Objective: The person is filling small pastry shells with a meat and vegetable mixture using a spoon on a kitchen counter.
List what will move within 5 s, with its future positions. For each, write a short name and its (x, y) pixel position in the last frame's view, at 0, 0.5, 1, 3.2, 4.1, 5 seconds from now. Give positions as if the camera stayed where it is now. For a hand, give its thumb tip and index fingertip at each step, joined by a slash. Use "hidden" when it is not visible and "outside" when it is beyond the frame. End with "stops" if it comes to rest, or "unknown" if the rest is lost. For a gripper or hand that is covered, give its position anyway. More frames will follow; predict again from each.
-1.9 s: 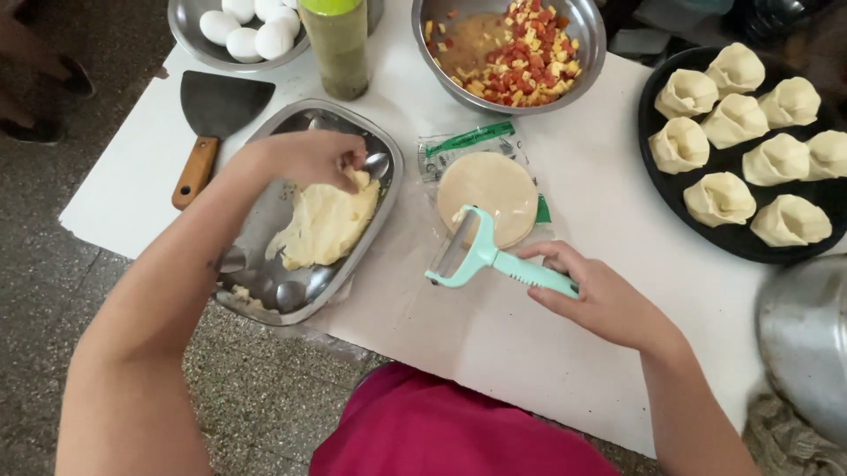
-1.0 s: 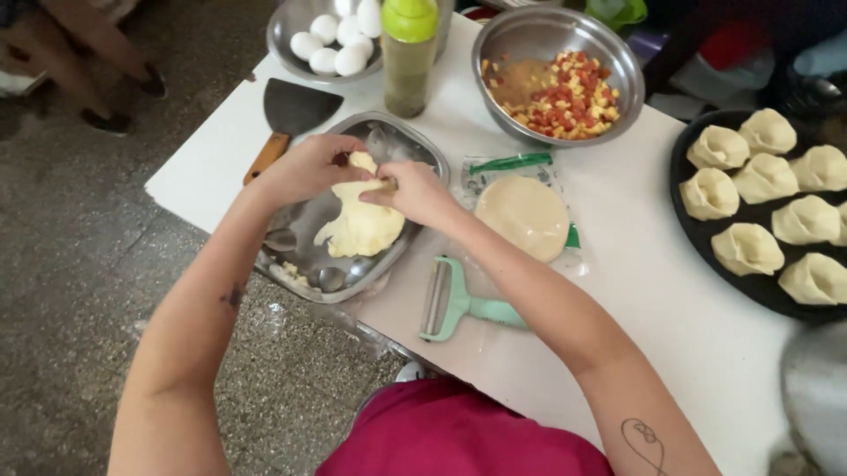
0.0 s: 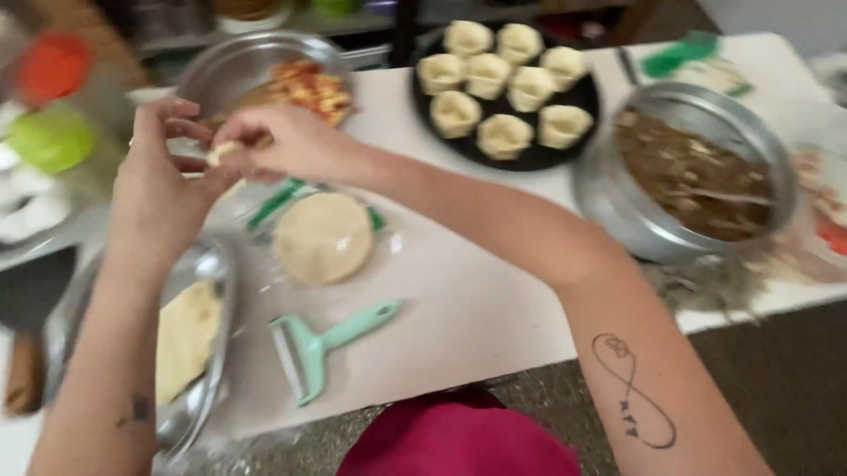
torn piece of pale yellow cheese: (225, 156) outside outside hidden hidden hidden
torn piece of pale yellow cheese: hidden hidden hidden hidden (162, 304) (88, 349)
left hand: (246, 162)/(193, 117) outside outside (51, 299)/(55, 293) (175, 304)/(170, 288) (98, 351)/(85, 325)
right hand: (230, 159)/(216, 153) outside (502, 1)/outside (383, 145)/(372, 143) (182, 311)/(172, 286) (118, 277)/(128, 281)

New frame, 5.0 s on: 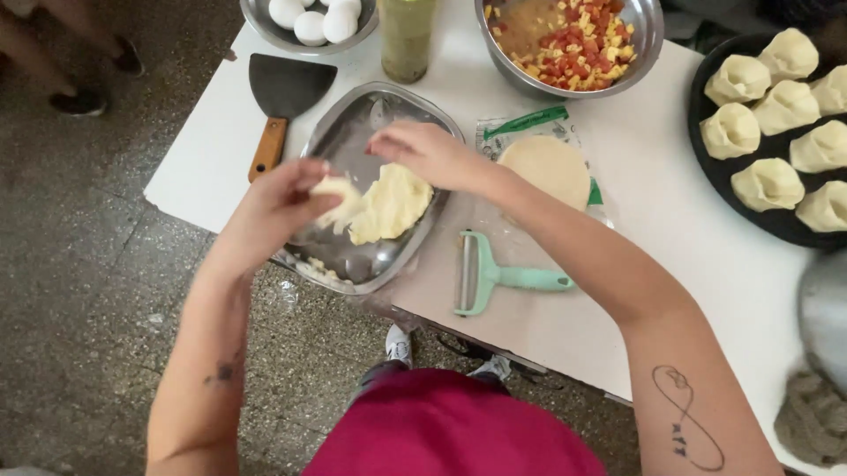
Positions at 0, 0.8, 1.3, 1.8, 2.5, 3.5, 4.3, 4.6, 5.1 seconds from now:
round black baking tray with pastry shells: (789, 139) (789, 139) (789, 139) (789, 139) (764, 125) (718, 154) (708, 166) (694, 178) (694, 178)
torn piece of pale yellow cheese: (337, 201) outside outside hidden hidden hidden hidden hidden hidden
left hand: (346, 208)/(342, 178) outside outside outside (709, 173)/(683, 183) (672, 234)/(664, 262) (644, 248)/(639, 283) (637, 256)/(631, 293) (639, 259)/(628, 293)
right hand: (377, 148)/(371, 153) outside outside outside outside outside outside outside outside

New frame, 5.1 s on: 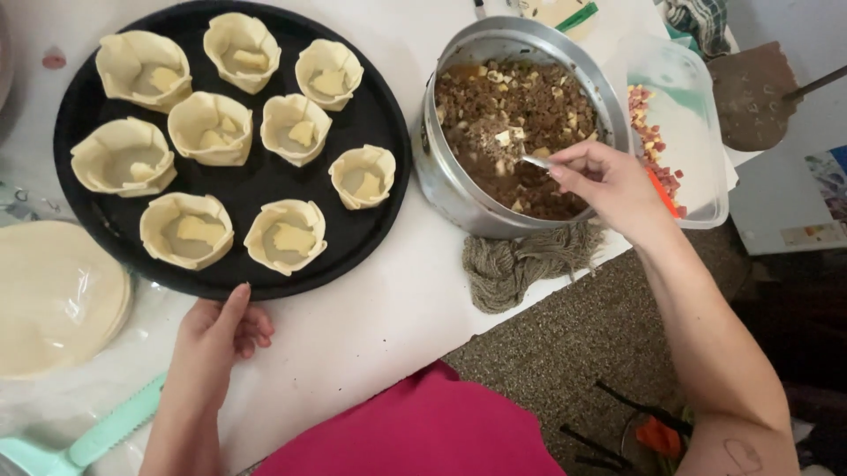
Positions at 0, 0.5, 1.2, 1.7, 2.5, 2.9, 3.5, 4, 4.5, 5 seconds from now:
metal spoon: (532, 160) (495, 143) (303, 227) (472, 137) (513, 145) (529, 153) (409, 177) (303, 227) (312, 240) (314, 237)
left hand: (245, 284)/(262, 327) (246, 283)/(272, 332) (250, 286)/(269, 309) (243, 289)/(262, 322) (239, 285)/(262, 330) (240, 284)/(262, 328) (249, 284)/(265, 307) (247, 283)/(260, 299) (252, 289)/(264, 306) (231, 233)/(222, 239)
right hand: (553, 173)/(549, 164) (526, 163)/(516, 146) (346, 225)/(340, 229) (505, 152)/(498, 133) (533, 151)/(529, 153) (553, 160)/(551, 162) (452, 187)/(441, 175) (350, 234)/(345, 232) (341, 230)/(344, 234) (339, 234)/(345, 236)

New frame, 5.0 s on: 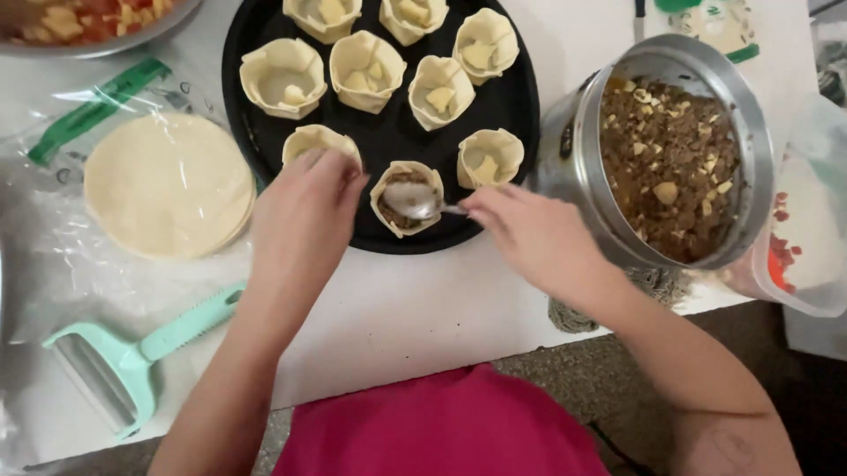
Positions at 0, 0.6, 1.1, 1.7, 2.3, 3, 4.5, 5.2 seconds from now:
metal spoon: (445, 208) (445, 220) (452, 210) (433, 193) (443, 188) (519, 159) (660, 114) (565, 132)
left hand: (365, 179)/(353, 182) (396, 172)/(387, 172) (392, 166)/(383, 162) (388, 174)/(379, 179) (376, 218)/(376, 225) (395, 226)/(387, 228) (337, 280)/(340, 257) (346, 189)/(344, 180)
right hand: (471, 211)/(469, 215) (477, 222)/(470, 226) (478, 213)/(475, 216) (459, 183)/(463, 186) (465, 172)/(459, 178) (561, 163)/(541, 151) (675, 109)/(675, 119) (595, 131)/(584, 130)

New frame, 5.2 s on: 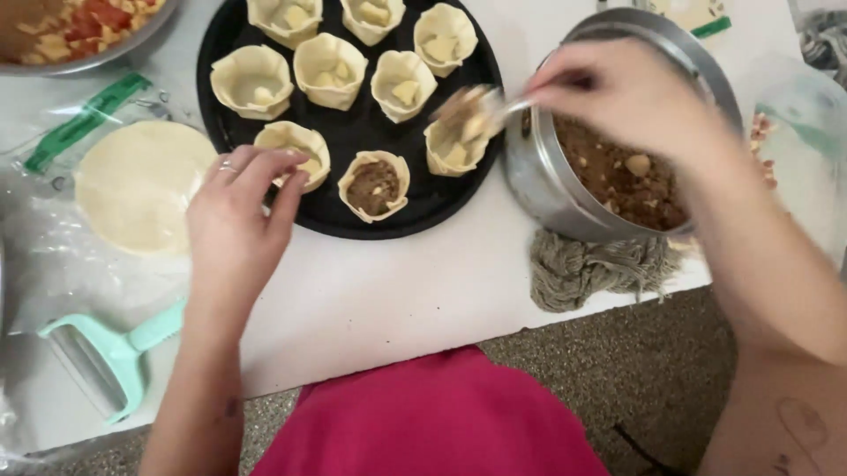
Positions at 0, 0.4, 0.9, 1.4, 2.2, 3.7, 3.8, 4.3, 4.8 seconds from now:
metal spoon: (508, 107) (376, 155) (407, 179) (616, 97) (653, 130) (579, 128) (509, 140) (386, 159) (413, 158)
left hand: (300, 174)/(299, 167) (332, 197)/(324, 187) (337, 206)/(327, 184) (346, 199)/(335, 179) (345, 196)/(336, 179) (345, 193)/(335, 177) (334, 190)/(338, 176) (324, 198)/(327, 182) (328, 198)/(323, 179)
right hand: (535, 103)/(527, 104) (411, 150)/(414, 148) (424, 164)/(435, 168) (645, 98)/(647, 100) (674, 136)/(674, 144) (608, 135)/(600, 127) (537, 145)/(533, 135) (399, 163)/(424, 161) (433, 165)/(442, 163)

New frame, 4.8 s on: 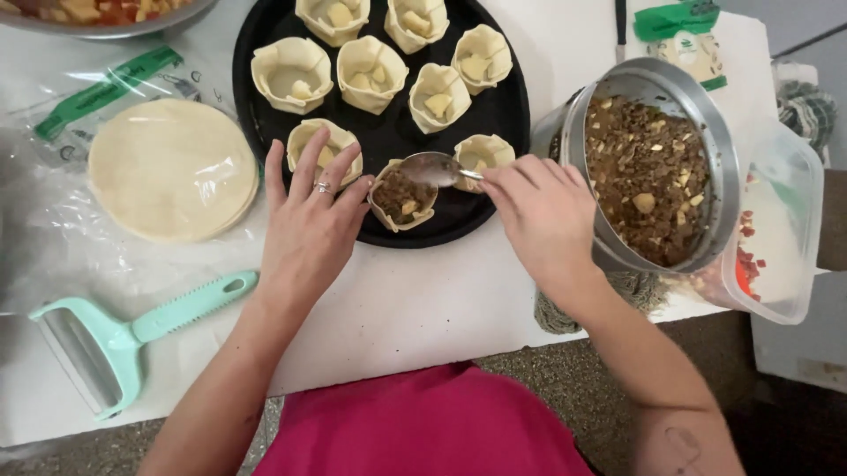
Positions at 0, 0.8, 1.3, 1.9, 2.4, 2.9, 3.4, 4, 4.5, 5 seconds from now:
metal spoon: (461, 172) (449, 193) (539, 173) (627, 180) (686, 185) (613, 127) (370, 138) (549, 102) (667, 154) (681, 179)
left hand: (365, 200)/(366, 181) (365, 202)/(369, 183) (364, 188)/(369, 175) (370, 209)/(363, 202) (323, 169)/(320, 167) (273, 154)/(285, 143) (273, 165)/(281, 145) (294, 161)/(302, 146) (306, 162)/(313, 156) (276, 162)/(280, 147)
right hand: (480, 182)/(487, 180) (467, 193)/(476, 197) (563, 186)/(568, 179) (679, 177)/(678, 187) (699, 192)/(693, 187) (639, 135)/(628, 124) (380, 144)/(387, 142) (582, 112)/(588, 107) (677, 154)/(683, 163) (694, 185)/(691, 188)

